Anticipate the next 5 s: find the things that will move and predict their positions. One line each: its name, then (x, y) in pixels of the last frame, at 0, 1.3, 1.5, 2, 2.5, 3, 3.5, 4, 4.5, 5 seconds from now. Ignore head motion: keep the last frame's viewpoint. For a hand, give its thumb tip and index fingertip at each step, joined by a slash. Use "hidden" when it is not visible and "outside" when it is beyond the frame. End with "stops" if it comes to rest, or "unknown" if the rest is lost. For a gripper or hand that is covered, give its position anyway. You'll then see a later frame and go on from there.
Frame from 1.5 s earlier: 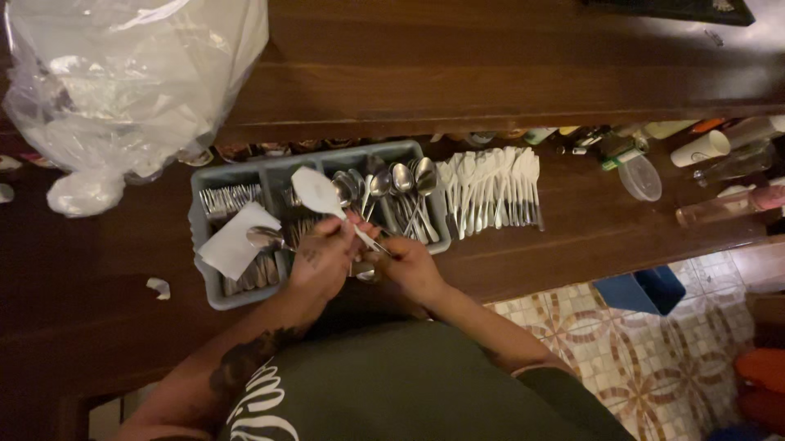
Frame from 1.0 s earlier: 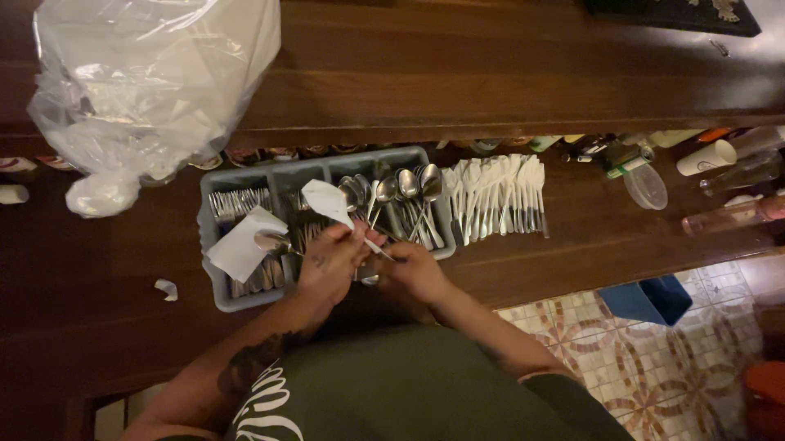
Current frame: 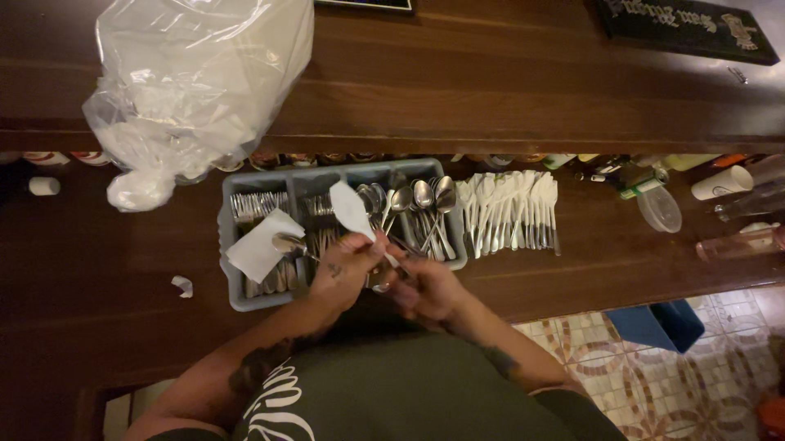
napkin-wrapped cutlery: (364, 228) (361, 232) (376, 227) (485, 211) (523, 205) (520, 201) hidden hidden hidden hidden
left hand: (382, 244)/(392, 252) (379, 249)/(386, 241) (379, 253)/(381, 236) (310, 269)/(299, 241) (296, 266)/(275, 236) (295, 266)/(276, 237) (288, 269)/(267, 235) (283, 267)/(258, 234) (271, 269)/(245, 233) (263, 256)/(257, 241)
right hand: (408, 264)/(393, 274) (392, 266)/(401, 258) (401, 259)/(412, 253) (469, 247)/(480, 241) (524, 220)/(535, 222) (516, 215)/(532, 211) (432, 380)/(419, 356) outside (367, 268)/(356, 260) (315, 261)/(310, 247)

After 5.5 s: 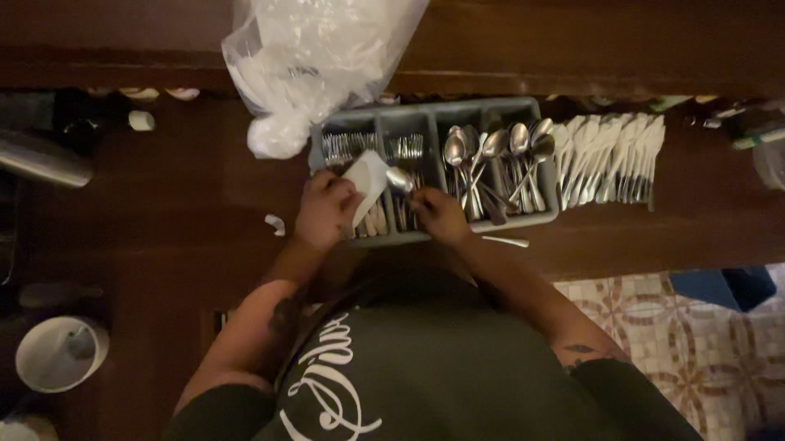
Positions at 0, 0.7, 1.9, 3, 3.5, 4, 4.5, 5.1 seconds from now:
white paper napkins: (364, 183) (374, 185) (405, 205) (402, 214) (403, 214) (407, 210) (404, 209) (331, 181)
left hand: (359, 198)/(352, 191) (363, 191)/(355, 187) (384, 204)/(366, 173) (359, 225)/(361, 192) (367, 202)/(373, 182) (386, 196)/(399, 178) (388, 197)/(385, 167) (299, 171)/(280, 141)
right hand: (413, 204)/(415, 200) (414, 206)/(410, 196) (413, 200)/(414, 184) (418, 196)/(421, 183) (411, 200)/(414, 186) (413, 199)/(417, 185) (412, 200)/(417, 188) (431, 182)/(432, 178)

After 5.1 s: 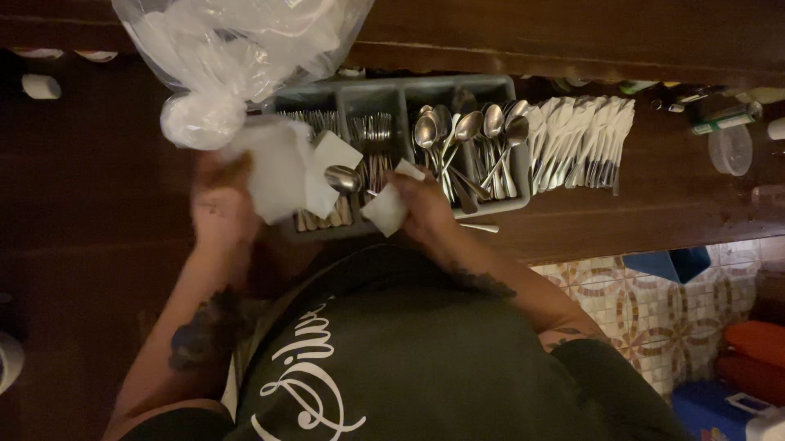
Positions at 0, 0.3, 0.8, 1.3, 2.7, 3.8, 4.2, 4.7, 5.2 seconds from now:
white paper napkins: (276, 168) (301, 160) (351, 202) (328, 190) (157, 192) (256, 172) (288, 166) (364, 188) (349, 198)
metal fork: hidden hidden hidden hidden hidden (410, 159) (384, 198) (397, 209) (386, 215)
left hand: (237, 154)/(212, 117) (296, 180)/(287, 143) (333, 191)/(326, 143) (296, 211)/(289, 166) (167, 203)/(149, 186) (280, 184)/(275, 163) (306, 183)/(307, 165) (321, 138)/(366, 151) (349, 163)/(366, 161)
right hand: (390, 173)/(391, 168) (369, 199)/(366, 188) (366, 204)/(371, 186) (395, 181)/(399, 167) (355, 181)/(368, 171) (412, 191)/(426, 158) (407, 233)/(391, 205) (413, 235)/(393, 206) (399, 232)/(380, 211)

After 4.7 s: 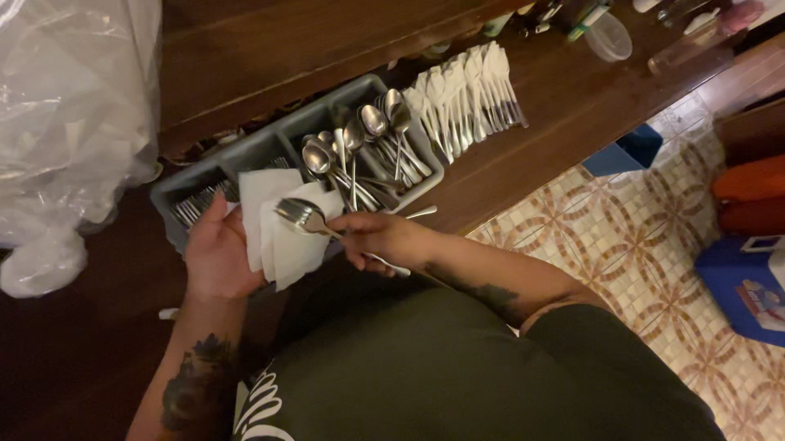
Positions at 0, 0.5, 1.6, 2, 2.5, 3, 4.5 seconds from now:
white paper napkins: (287, 225) (282, 239) (286, 222) (287, 243) (267, 254) (263, 249) (294, 246)
metal fork: (329, 229) (321, 239) (294, 259) (293, 259) (287, 258) (292, 259) (310, 262)
left hand: (222, 200)/(273, 192) (265, 209)/(284, 198) (274, 236)/(223, 154) (267, 231)/(219, 155) (260, 230)/(218, 150) (271, 230)/(226, 148) (291, 236)/(298, 233)
right hand: (352, 246)/(325, 228) (337, 249)/(316, 237) (302, 205)/(289, 179) (318, 232)/(299, 198) (320, 236)/(281, 219) (287, 233)/(275, 204) (298, 232)/(285, 205)

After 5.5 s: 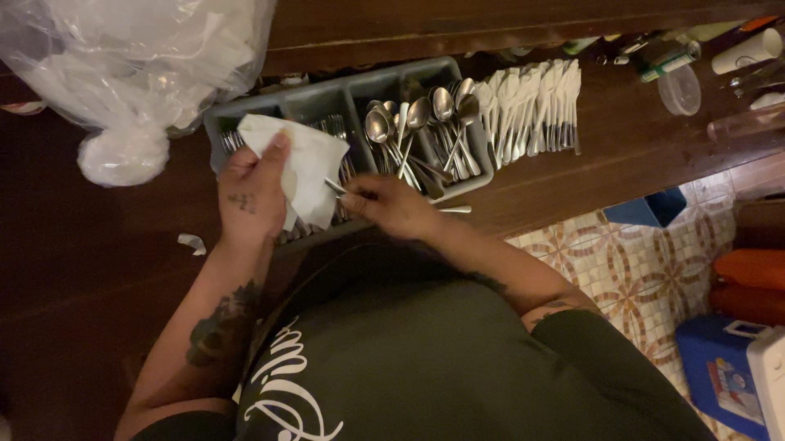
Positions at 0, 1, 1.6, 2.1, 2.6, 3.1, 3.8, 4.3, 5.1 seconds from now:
white paper napkins: (300, 165) (316, 173) (306, 165) (307, 175) (302, 169) (291, 159) (306, 161) (324, 156) (348, 164)
metal fork: (329, 183) (338, 188) (333, 182) (332, 188) (330, 186) (321, 181) (338, 184) (348, 183) (373, 190)
left hand: (283, 138)/(292, 147) (308, 152)/(315, 143) (303, 152)/(311, 147) (302, 168)/(315, 149) (316, 173)/(319, 162) (310, 164)/(314, 164) (335, 176)/(335, 177) (349, 179)/(348, 183) (374, 186)/(384, 191)
right hand: (346, 197)/(349, 195) (363, 205)/(332, 170) (361, 194)/(362, 213) (366, 196)/(365, 207) (362, 199)/(368, 218) (356, 203)/(355, 211) (378, 207)/(381, 228) (382, 223)/(371, 240) (393, 218)/(391, 226)

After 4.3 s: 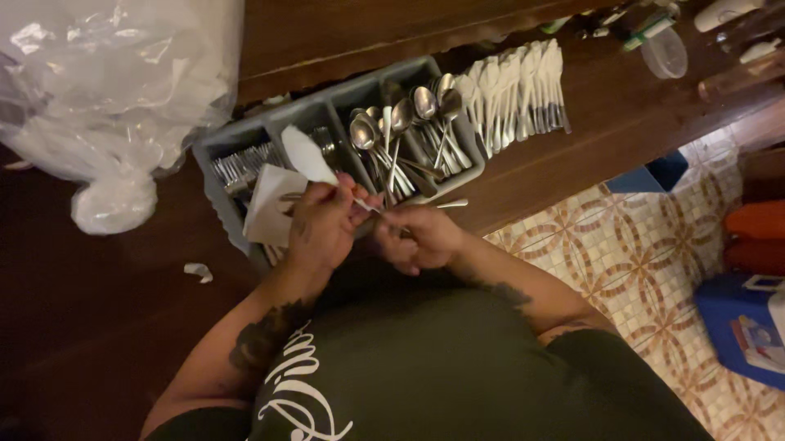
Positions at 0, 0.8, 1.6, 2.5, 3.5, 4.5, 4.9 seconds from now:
white paper napkins: (316, 165) (349, 173) (564, 80) (561, 65) (553, 79) stops
metal fork: (343, 190) (377, 195) (564, 99) (560, 85) (554, 100) stops
left hand: (346, 185)/(345, 189) (371, 190)/(382, 194) (380, 209)/(364, 187) (343, 251)/(326, 239) (235, 298)/(224, 284) (302, 236)/(276, 204) (293, 234)/(269, 200)
right hand: (382, 226)/(373, 243) (393, 220)/(392, 228) (527, 142)/(534, 136) (523, 120)/(549, 99) (367, 187)/(356, 149) (462, 268)/(466, 270) (410, 282)/(418, 285)

